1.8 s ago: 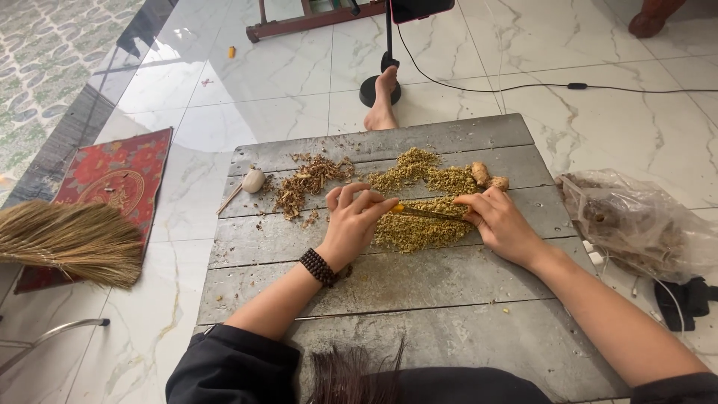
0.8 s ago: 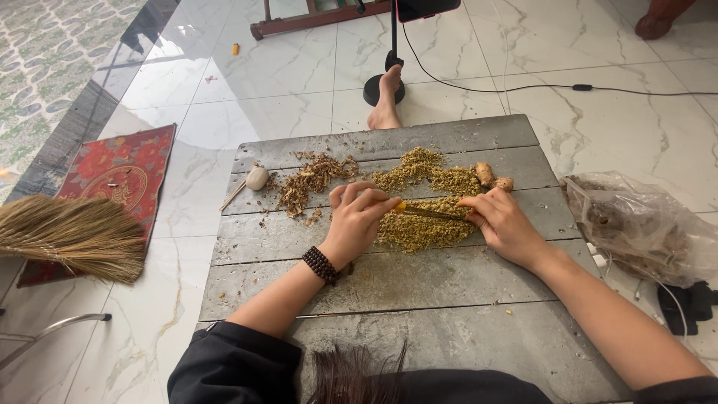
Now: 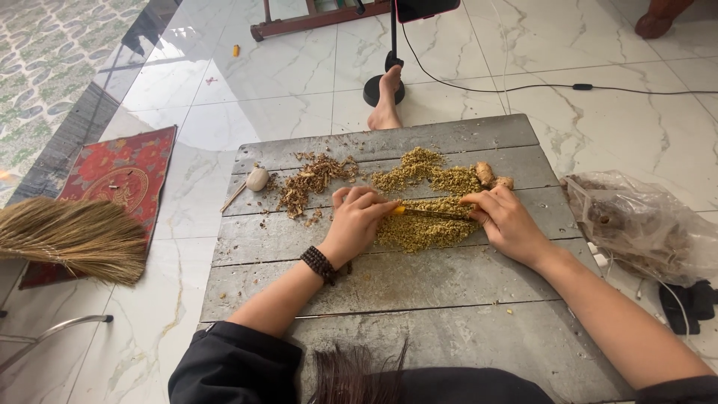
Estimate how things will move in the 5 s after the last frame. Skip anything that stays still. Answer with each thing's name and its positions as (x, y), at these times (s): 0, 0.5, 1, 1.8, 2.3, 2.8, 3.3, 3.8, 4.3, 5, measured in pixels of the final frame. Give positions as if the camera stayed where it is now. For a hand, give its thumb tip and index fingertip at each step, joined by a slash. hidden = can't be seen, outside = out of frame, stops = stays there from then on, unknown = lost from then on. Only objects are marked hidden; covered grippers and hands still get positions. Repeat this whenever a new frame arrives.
left hand: (384, 210)/(398, 204) (388, 205)/(396, 201) (376, 198)/(384, 194) (380, 196)/(391, 195) (380, 195)/(389, 194) (381, 196)/(385, 195) (386, 202)/(391, 196) (389, 195)/(395, 193) (389, 198)/(396, 197) (394, 202)/(395, 195)
right hand: (470, 214)/(463, 201) (469, 215)/(462, 201) (458, 207)/(454, 190) (461, 210)/(456, 190) (464, 209)/(457, 188) (465, 205)/(461, 186) (466, 208)/(461, 187) (466, 204)/(463, 182) (470, 209)/(464, 190) (524, 194)/(506, 202)

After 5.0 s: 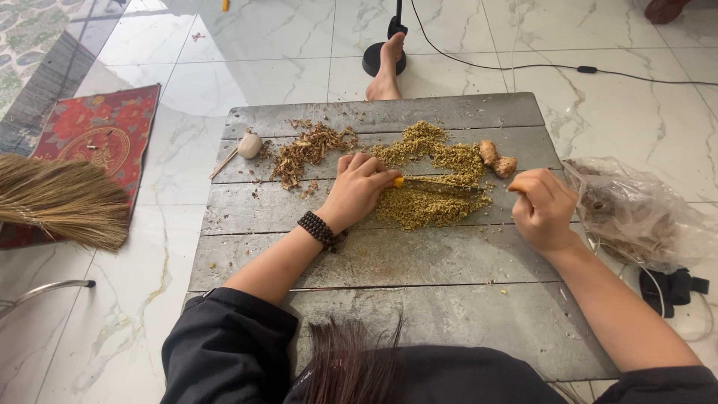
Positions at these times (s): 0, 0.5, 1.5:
left hand: (395, 181)/(396, 174) (402, 172)/(409, 172) (403, 174)/(412, 168)
right hand: (527, 180)/(509, 188) (472, 193)/(484, 193) (479, 199)/(481, 199)

